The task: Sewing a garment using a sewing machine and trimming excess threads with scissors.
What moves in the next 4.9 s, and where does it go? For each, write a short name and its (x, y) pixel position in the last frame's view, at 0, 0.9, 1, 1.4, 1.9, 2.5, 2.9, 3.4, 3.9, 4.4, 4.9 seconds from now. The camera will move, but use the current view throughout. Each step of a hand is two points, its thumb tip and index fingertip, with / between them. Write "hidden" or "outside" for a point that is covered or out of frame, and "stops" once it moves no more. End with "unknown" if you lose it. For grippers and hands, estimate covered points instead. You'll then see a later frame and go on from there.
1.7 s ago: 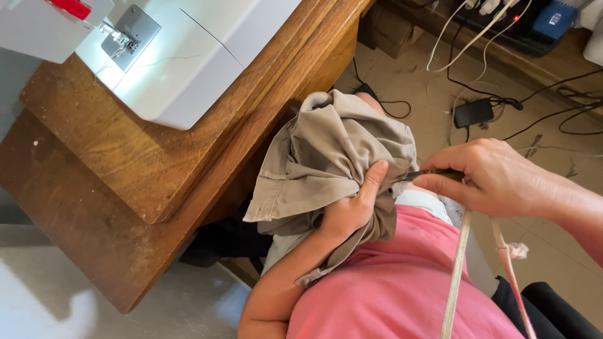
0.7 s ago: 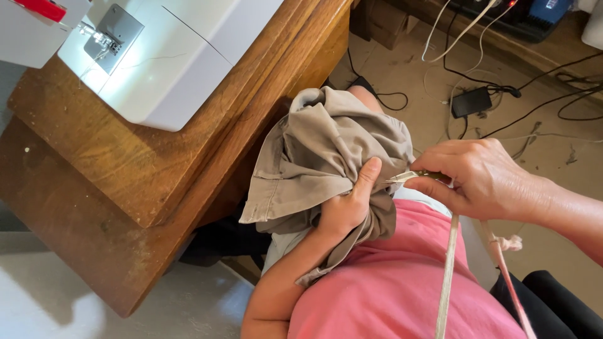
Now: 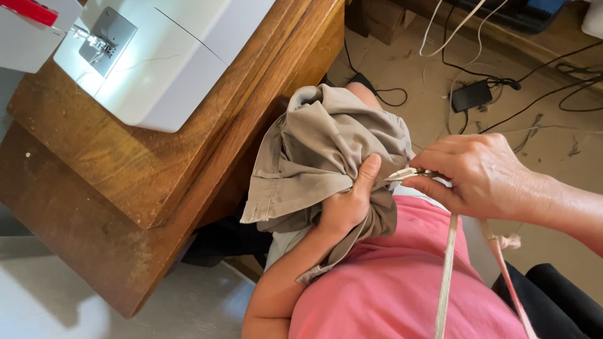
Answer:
thread snips on a cord: (416, 173) (419, 172) (419, 173) (421, 174) (424, 176) (404, 163) (403, 166) (420, 191) (407, 196) (407, 192) (406, 189)
left hand: (375, 157)/(368, 143) (377, 158)/(370, 150) (375, 157)/(365, 144) (373, 158)/(366, 142) (378, 162)/(365, 144) (378, 175)/(367, 158) (375, 153)/(377, 161) (373, 148)/(366, 142) (375, 160)/(357, 150) (378, 165)/(361, 152) (390, 151)/(376, 139)
right hand: (410, 181)/(417, 170) (408, 182)/(415, 181) (408, 182)/(420, 176) (412, 186)/(409, 180) (411, 184)/(409, 188) (381, 167)/(379, 166) (379, 170)/(380, 171) (434, 167)/(395, 198) (415, 172)/(395, 200) (418, 169)/(396, 196) (411, 171)/(398, 196)

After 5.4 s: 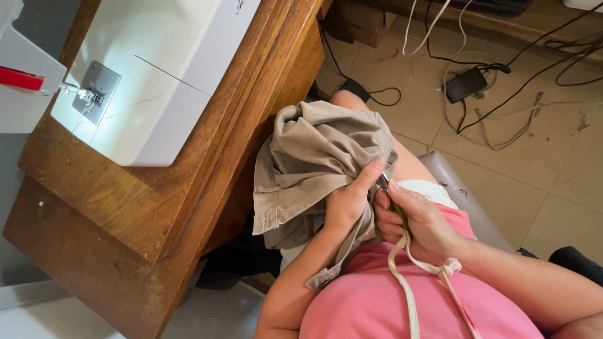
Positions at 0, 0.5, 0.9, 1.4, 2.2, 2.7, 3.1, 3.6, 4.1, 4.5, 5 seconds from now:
thread snips on a cord: (394, 200) (395, 194) (395, 195) (398, 198) (398, 195) (395, 196) (411, 196) (396, 164) (409, 183) (400, 181) (400, 170)
left hand: (384, 169)/(367, 156) (380, 159)/(365, 145) (382, 159)/(369, 148) (380, 156)/(370, 146) (378, 154)/(369, 147) (378, 155)/(370, 149) (375, 174)/(362, 162) (370, 184)/(350, 170) (371, 180)/(348, 166) (367, 185)/(362, 175) (368, 183)/(359, 167)
right hand: (393, 179)/(384, 203) (397, 179)/(389, 203) (397, 181)/(390, 204) (402, 183)/(391, 209) (401, 180)/(392, 204) (396, 182)/(388, 203) (407, 176)/(397, 203) (378, 167)/(376, 176) (394, 192)/(397, 166) (405, 190)/(408, 173) (400, 178)/(404, 163)

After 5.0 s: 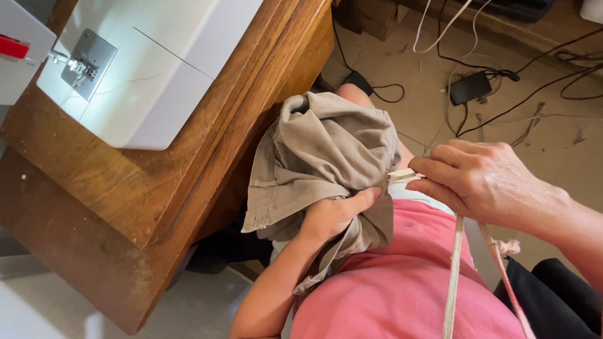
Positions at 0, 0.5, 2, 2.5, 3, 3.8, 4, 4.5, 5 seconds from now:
khaki shorts: (325, 165) (328, 161) (334, 157) (314, 171) (302, 178) (306, 195) (313, 191) (312, 193) (313, 198)
thread snips on a cord: (413, 176) (417, 174) (439, 164) (401, 134) (400, 136) (399, 160) (408, 166) (409, 173) (409, 177)
left hand: (378, 186)/(368, 168) (376, 164)/(375, 153) (385, 156)/(389, 148) (292, 193)/(308, 179) (303, 206)/(302, 197) (314, 192)/(309, 186) (320, 185)/(281, 202) (321, 201)/(328, 198) (323, 193)/(329, 183)
right hand: (413, 184)/(418, 169) (420, 183)/(422, 166) (426, 184)/(426, 155) (383, 150)/(377, 140) (381, 146)/(380, 143) (373, 173)/(372, 174) (382, 178)/(381, 171) (383, 180)/(389, 179) (385, 184)/(391, 183)

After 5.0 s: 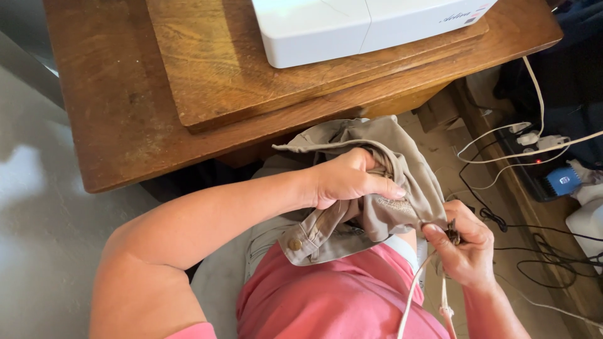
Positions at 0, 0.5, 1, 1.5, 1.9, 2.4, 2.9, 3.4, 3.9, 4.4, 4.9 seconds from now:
khaki shorts: (369, 196) (352, 197) (356, 257) (455, 234) (309, 125) (303, 92) (291, 85) (301, 76) (306, 85) (302, 82) (305, 71)
thread snips on a cord: (452, 234) (441, 238) (388, 243) stops
left hand: (402, 196)/(408, 193) (310, 198)/(322, 189) (403, 254)/(433, 231) (261, 132)/(283, 129) outside outside outside outside outside (308, 9)/outside outside
right hand: (428, 226)/(431, 229) (414, 245)/(412, 248) (431, 182)/(429, 106) outside (407, 28)/(393, 39) outside outside outside outside outside outside

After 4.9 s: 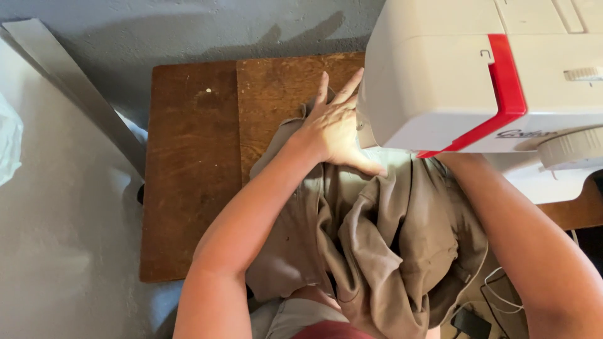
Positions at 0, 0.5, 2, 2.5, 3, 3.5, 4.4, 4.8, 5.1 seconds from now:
khaki shorts: (369, 231) (369, 222) (372, 199) (368, 210) (368, 208) (374, 210) (368, 205) stops
thread snips on a cord: outside outside outside outside outside outside (402, 215) stops
left hand: (390, 178)/(383, 100) (387, 175)/(375, 104) (374, 209)/(389, 207) (361, 230)/(319, 229) (298, 190)/(298, 182) (404, 240)/(406, 212) (399, 237)/(391, 207) (392, 228)/(387, 209) (393, 228)/(388, 209)
right hand: (406, 126)/(405, 130) (388, 132)/(393, 130) (436, 222)/(435, 230) (429, 223)/(411, 203) (426, 224)/(405, 212) (434, 305)/(454, 316) (400, 230)/(413, 232) (402, 226)/(414, 234) (404, 221)/(416, 228)

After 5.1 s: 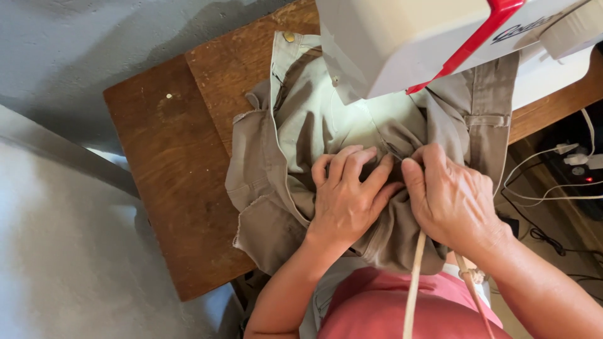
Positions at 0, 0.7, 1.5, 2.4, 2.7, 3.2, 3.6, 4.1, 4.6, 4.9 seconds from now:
khaki shorts: (363, 160) (350, 164) (347, 164) (349, 165) (349, 164) (350, 164) (349, 162) (349, 163) stops
thread snips on a cord: (400, 158) (398, 157) (397, 157) (400, 159) (396, 153) (396, 152) (394, 151) (392, 150) (392, 150) (388, 146)
left hand: (399, 176)/(389, 158) (386, 190)/(379, 159) (383, 192)/(379, 159) (386, 191)/(380, 159) (387, 188)/(380, 158) (385, 190)/(382, 159) (384, 183)/(379, 160) (378, 175)/(379, 160) stops
right hand: (409, 163)/(422, 165) (402, 168)/(415, 172) (395, 168)/(417, 166) (397, 168)/(420, 171) (397, 164)/(418, 171) (398, 162)/(415, 169) (395, 162)/(415, 170) (392, 162)/(413, 170) (392, 161)/(414, 174) (390, 154)/(410, 169)

